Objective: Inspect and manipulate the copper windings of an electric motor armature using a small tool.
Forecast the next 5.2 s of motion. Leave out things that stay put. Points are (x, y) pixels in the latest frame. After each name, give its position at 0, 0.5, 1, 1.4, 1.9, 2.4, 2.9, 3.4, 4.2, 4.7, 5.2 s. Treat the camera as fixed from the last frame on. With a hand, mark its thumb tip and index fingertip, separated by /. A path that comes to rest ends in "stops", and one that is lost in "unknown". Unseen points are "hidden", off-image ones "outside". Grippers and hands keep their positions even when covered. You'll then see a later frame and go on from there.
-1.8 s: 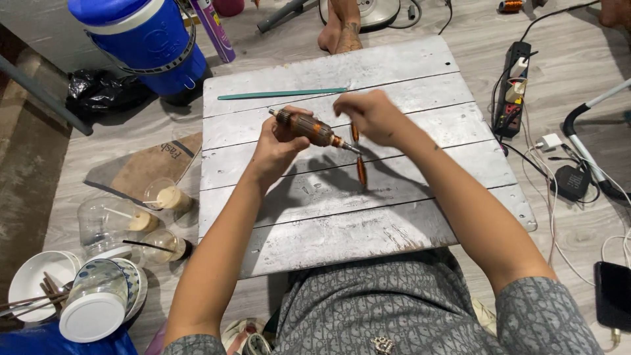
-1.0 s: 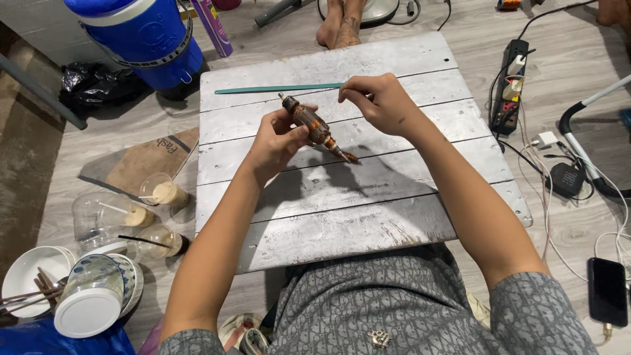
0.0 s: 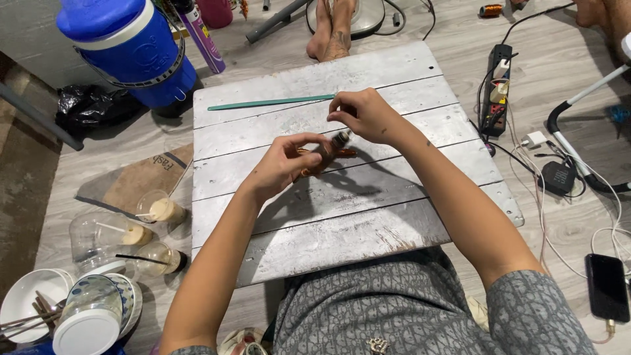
electric motor armature: (326, 152) (326, 152) (289, 129) (298, 130) (298, 131) (293, 120) (309, 145) (299, 137) (312, 166) (294, 128) (313, 162)
slim copper wire spool: (344, 153) (324, 159) (303, 165) (321, 154) (304, 162) (304, 162) (314, 171) (324, 180) (353, 186) (356, 189) (378, 158)
left hand: (319, 161)/(328, 145) (322, 155)/(311, 137) (281, 124)/(283, 105) (296, 132)/(309, 125) (301, 144)/(302, 126) (298, 135)/(287, 109) (309, 161)/(299, 132) (307, 149)/(293, 131) (308, 178)/(304, 159) (297, 141)/(282, 124) (310, 177)/(305, 154)
right hand: (330, 116)/(334, 114) (323, 135)/(324, 128) (310, 147)/(312, 144) (316, 134)/(322, 134) (317, 152)/(318, 151) (320, 156)/(321, 153) (324, 145)/(319, 140) (311, 146)/(315, 139) (316, 144)/(320, 137) (309, 146)/(321, 144) (321, 131)/(325, 132)

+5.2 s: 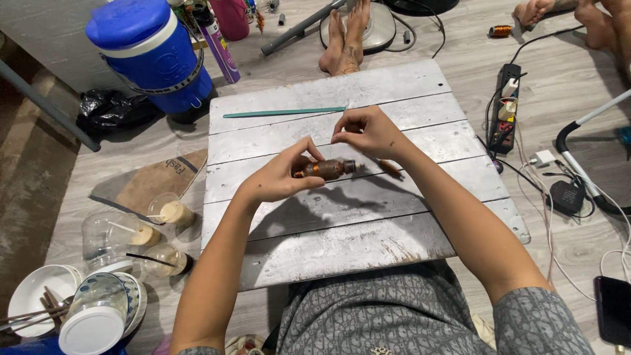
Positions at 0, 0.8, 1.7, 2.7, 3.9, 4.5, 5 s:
electric motor armature: (326, 170) (313, 137) (309, 128) (308, 127) (302, 127) (314, 160) (314, 140)
slim copper wire spool: (389, 169) (411, 158) (386, 138) (341, 121) (324, 169) (338, 193) (341, 195)
left hand: (323, 184)/(318, 162) (310, 151)/(301, 134) (312, 141)/(299, 128) (311, 139)/(295, 125) (304, 142)/(287, 125) (317, 170)/(305, 152) (310, 154)/(297, 137)
right hand: (335, 141)/(339, 141) (324, 148)/(328, 147) (326, 148)/(327, 149) (325, 149)/(331, 152) (323, 144)/(331, 142) (321, 148)/(331, 143) (326, 148)/(332, 148)

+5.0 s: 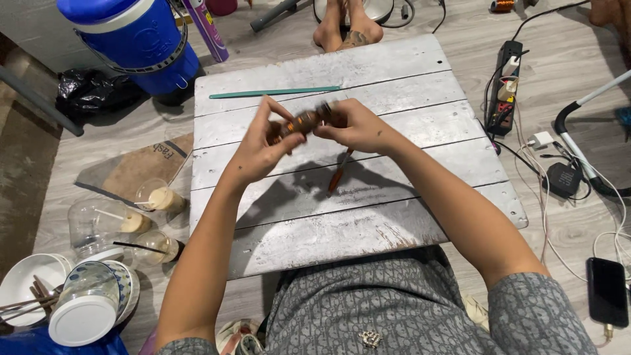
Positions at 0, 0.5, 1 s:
electric motor armature: (306, 122) (306, 146) (294, 113)
slim copper wire spool: (335, 179) (360, 178) (362, 178)
left hand: (301, 137)/(287, 119) (308, 157)/(297, 138) (292, 126)/(277, 111)

